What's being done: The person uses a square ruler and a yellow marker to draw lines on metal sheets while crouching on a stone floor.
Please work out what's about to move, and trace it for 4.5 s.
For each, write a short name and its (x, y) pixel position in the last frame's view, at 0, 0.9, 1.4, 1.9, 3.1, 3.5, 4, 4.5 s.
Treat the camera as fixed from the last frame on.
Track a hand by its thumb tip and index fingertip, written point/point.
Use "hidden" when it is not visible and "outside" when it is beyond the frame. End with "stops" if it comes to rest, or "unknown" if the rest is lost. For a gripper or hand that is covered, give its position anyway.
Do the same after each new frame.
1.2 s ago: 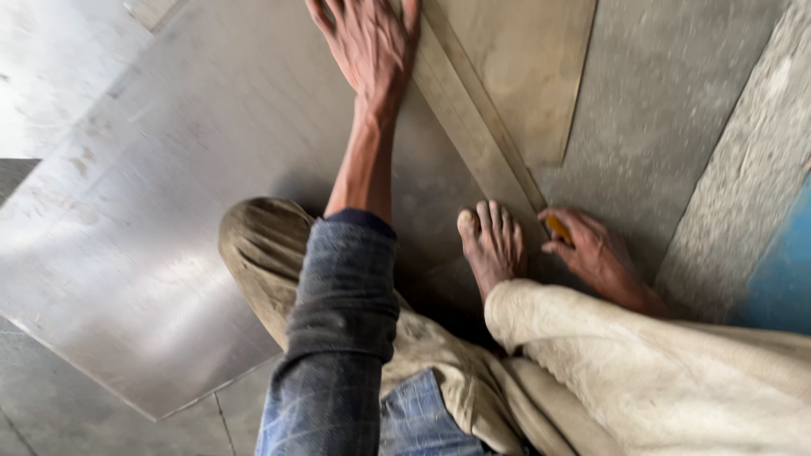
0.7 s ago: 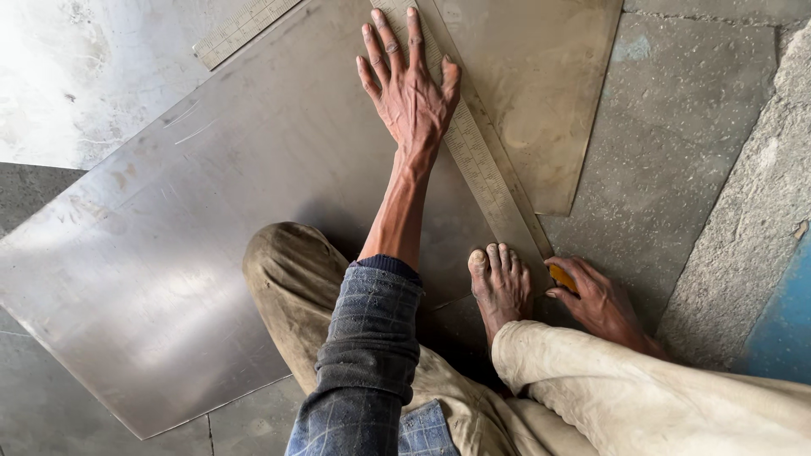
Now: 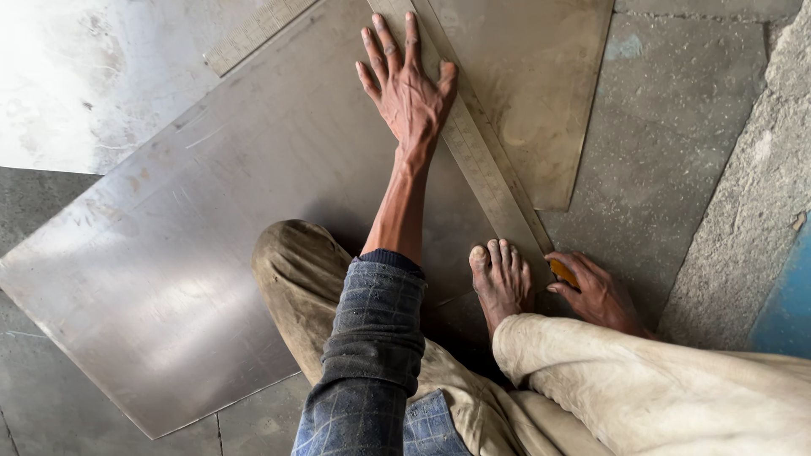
yellow marker: (563, 272) (562, 259) (559, 236) hidden (435, 68) (580, 273) (437, 17) outside
left hand: (447, 68)/(408, 13) (433, 51)/outside (426, 95)/(403, 17) (425, 89)/(403, 12) (417, 109)/(381, 16) (421, 105)/(387, 9) (417, 126)/(381, 40) (413, 128)/(377, 42)
right hand: (549, 288)/(551, 255) (549, 276)/(553, 242) (559, 234)/(556, 215) (564, 268)/(551, 237) (485, 80)/(450, 59) (512, 255)/(512, 236) (424, 12)/(428, 11) (399, 14)/outside

